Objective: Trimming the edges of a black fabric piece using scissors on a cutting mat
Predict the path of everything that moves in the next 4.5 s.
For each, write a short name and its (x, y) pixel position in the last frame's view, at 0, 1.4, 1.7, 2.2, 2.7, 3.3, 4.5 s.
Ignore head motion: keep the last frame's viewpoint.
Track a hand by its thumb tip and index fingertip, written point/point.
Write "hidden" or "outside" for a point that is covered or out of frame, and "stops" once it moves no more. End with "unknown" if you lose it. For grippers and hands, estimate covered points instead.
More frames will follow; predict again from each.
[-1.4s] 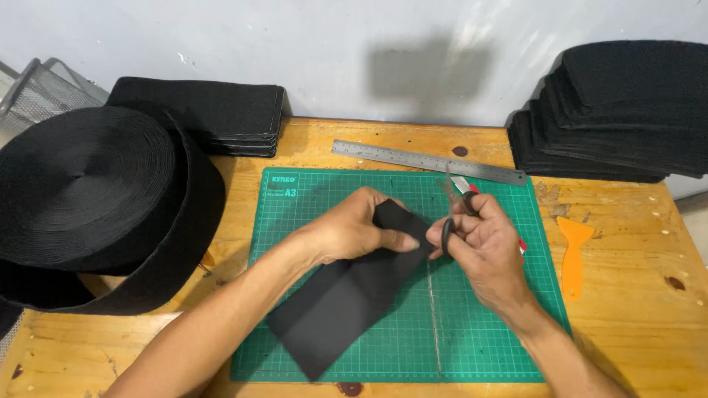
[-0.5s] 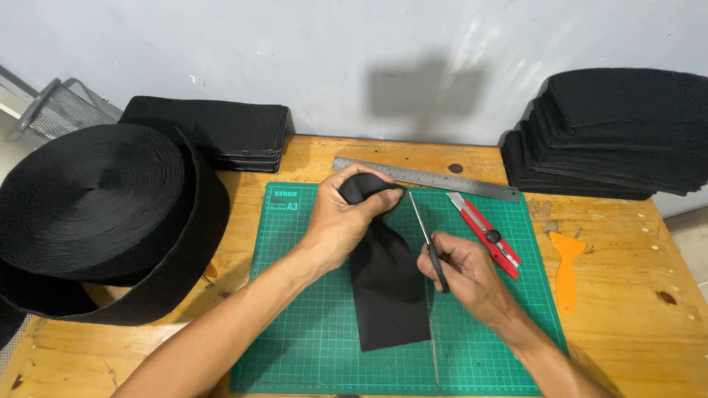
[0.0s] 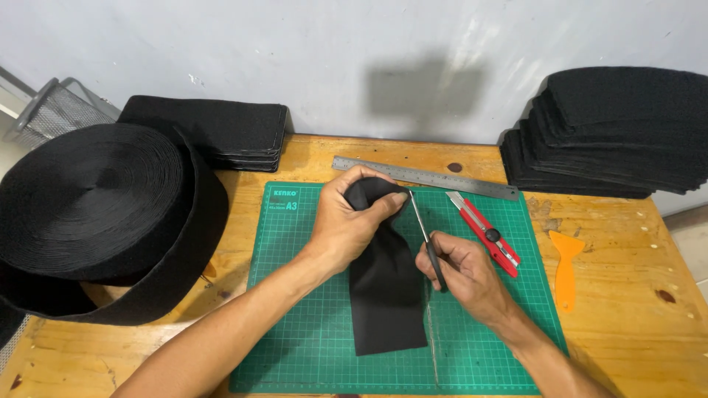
black rectangular fabric piece: (385, 269) (388, 273) (391, 274) (403, 286) (411, 301) stops
left hand: (404, 197)/(398, 182) (405, 199)/(399, 186) (408, 198)/(396, 192) (415, 204)/(403, 198) (425, 213)/(411, 210) stops
right hand: (413, 257)/(425, 276) (412, 256)/(426, 276) (420, 256)/(435, 276) (421, 261)/(426, 278) (419, 269)/(403, 256) (418, 267)/(397, 244) (418, 264)/(412, 271)

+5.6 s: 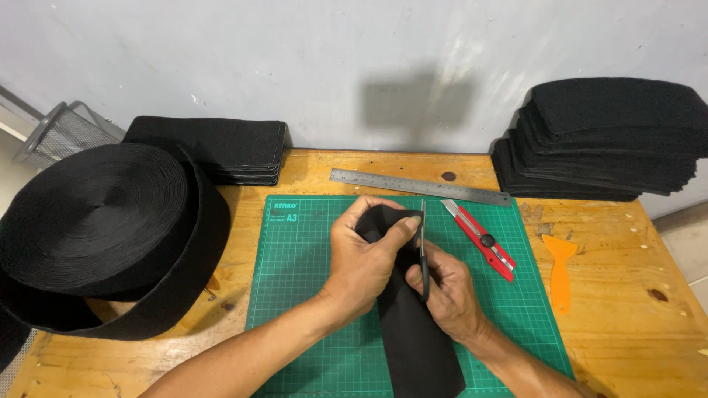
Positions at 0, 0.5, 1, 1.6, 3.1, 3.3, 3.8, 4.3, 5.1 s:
black rectangular fabric piece: (410, 304) (410, 304) (405, 302) (396, 297) (385, 294) (379, 293) (377, 294) (382, 294) (370, 290)
right hand: (410, 269)/(392, 237) (414, 270)/(394, 240) (415, 269)/(393, 245) (413, 270)/(410, 275) (414, 272)/(416, 282) (413, 273)/(417, 285) (417, 272)/(422, 287) (415, 272)/(419, 285) (412, 273)/(414, 286)

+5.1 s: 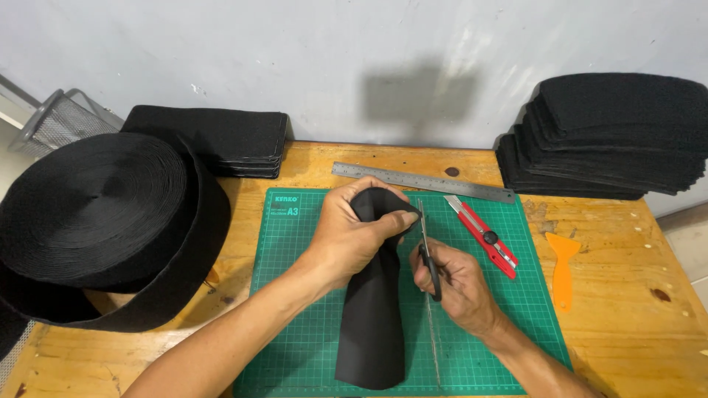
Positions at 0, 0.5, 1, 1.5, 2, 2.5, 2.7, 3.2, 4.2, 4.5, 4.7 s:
black rectangular fabric piece: (373, 286) (360, 283) (355, 283) (349, 281) (344, 280) (340, 279) (338, 279) (336, 280) (334, 279) (356, 275) (370, 278)
black-handled scissors: (427, 249) (425, 250) (423, 251) (423, 252) (421, 252) (421, 253) (423, 254) (421, 253) (418, 252) (440, 239) (452, 226)
left hand: (416, 216)/(404, 206) (411, 217)/(400, 207) (408, 219)/(398, 206) (406, 220)/(396, 207) (403, 221)/(395, 208) (400, 222)/(392, 208) (400, 220)/(392, 206) (401, 220)/(393, 207) (399, 221)/(389, 209) (401, 209)/(399, 188) (404, 205)/(393, 181)
right hand: (416, 270)/(417, 282) (415, 270)/(420, 284) (416, 273)/(419, 285) (414, 272)/(420, 286) (413, 274)/(419, 286) (412, 277)/(420, 288) (421, 277)/(418, 288) (413, 278)/(420, 288) (409, 276)/(416, 285) (425, 258)/(435, 276) (444, 241)/(439, 264)

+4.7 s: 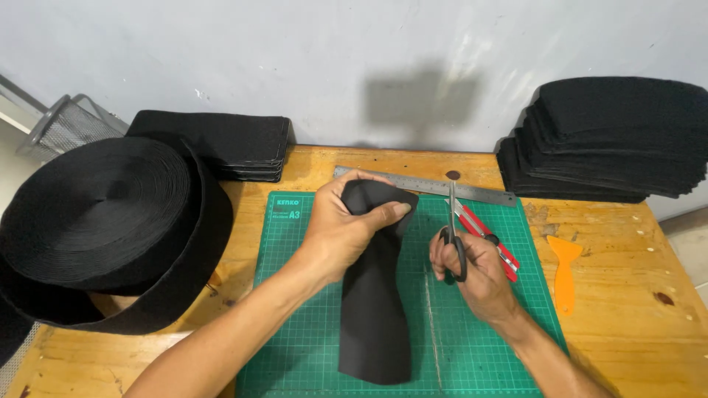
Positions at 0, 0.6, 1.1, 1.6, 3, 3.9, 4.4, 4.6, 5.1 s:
black rectangular fabric piece: (371, 280) (377, 285) (357, 283) (346, 282) (338, 282) (398, 290) (398, 293) (387, 302) (359, 284)
black-handled scissors: (452, 229) (438, 244) (428, 249) (425, 253) (423, 255) (442, 236) (457, 227) (469, 216) (435, 241)
left hand: (405, 207)/(394, 184) (412, 211)/(402, 193) (406, 221)/(398, 195) (401, 222)/(387, 198) (395, 222)/(383, 198) (414, 213)/(405, 193) (417, 224)/(408, 205) (428, 253)/(418, 225) (397, 219)/(395, 203)
right hand: (444, 243)/(440, 266) (429, 259)/(428, 280) (418, 272)/(425, 286) (412, 279)/(427, 291) (411, 283)/(429, 296) (431, 247)/(429, 270) (440, 234)/(435, 251) (447, 235)/(456, 217) (422, 256)/(429, 273)

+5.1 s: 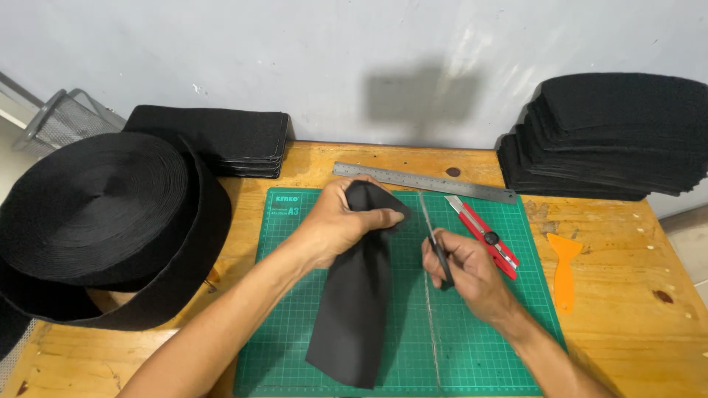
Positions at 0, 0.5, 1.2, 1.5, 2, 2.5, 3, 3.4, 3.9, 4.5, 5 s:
black rectangular fabric piece: (357, 282) (335, 274) stops
black-handled scissors: (434, 239) (420, 250) (417, 253) stops
left hand: (396, 217)/(394, 200) (396, 221)/(386, 208) (396, 226)/(379, 203) (395, 226)/(377, 204) (394, 226)/(376, 203) stops
right hand: (421, 254)/(428, 271) (415, 270)/(419, 283) (410, 277)/(413, 287) (410, 278)/(412, 286) (408, 277)/(413, 289) (408, 279)/(413, 290) (410, 272)/(420, 294) (409, 276)/(422, 294) (412, 274)/(422, 296) (412, 276)/(425, 295) (408, 275)/(419, 290)

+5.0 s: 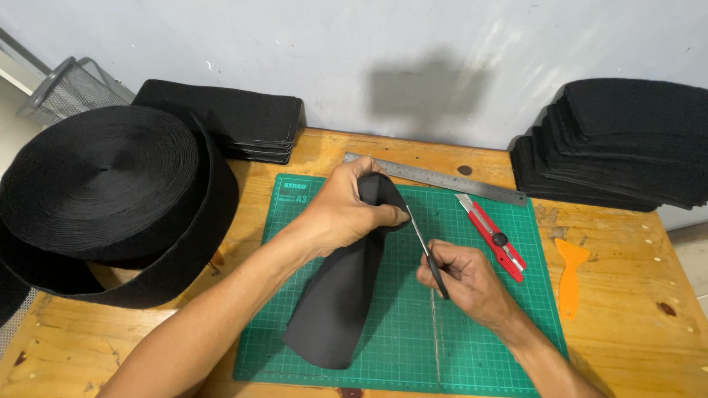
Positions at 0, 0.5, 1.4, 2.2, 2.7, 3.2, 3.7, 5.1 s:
black rectangular fabric piece: (345, 270) (345, 270) (356, 274) (380, 285) (365, 270) (368, 280) (385, 234) (401, 225)
black-handled scissors: (426, 251) (426, 251) (456, 235) (489, 214) (465, 223) (465, 221) (522, 201) (479, 210)
left hand: (407, 218)/(387, 193) (406, 218)/(386, 193) (416, 212)/(394, 194) (435, 234)/(422, 217) (413, 217)/(408, 215) (423, 236)/(423, 238) (408, 179)/(411, 178) (434, 227)/(448, 223)
right hand: (418, 271)/(429, 286) (419, 270)/(424, 286) (444, 246)/(440, 261) (466, 232)/(476, 220) (444, 243)/(462, 230) (444, 242)/(460, 228) (497, 211)/(498, 205) (459, 233)/(488, 210)

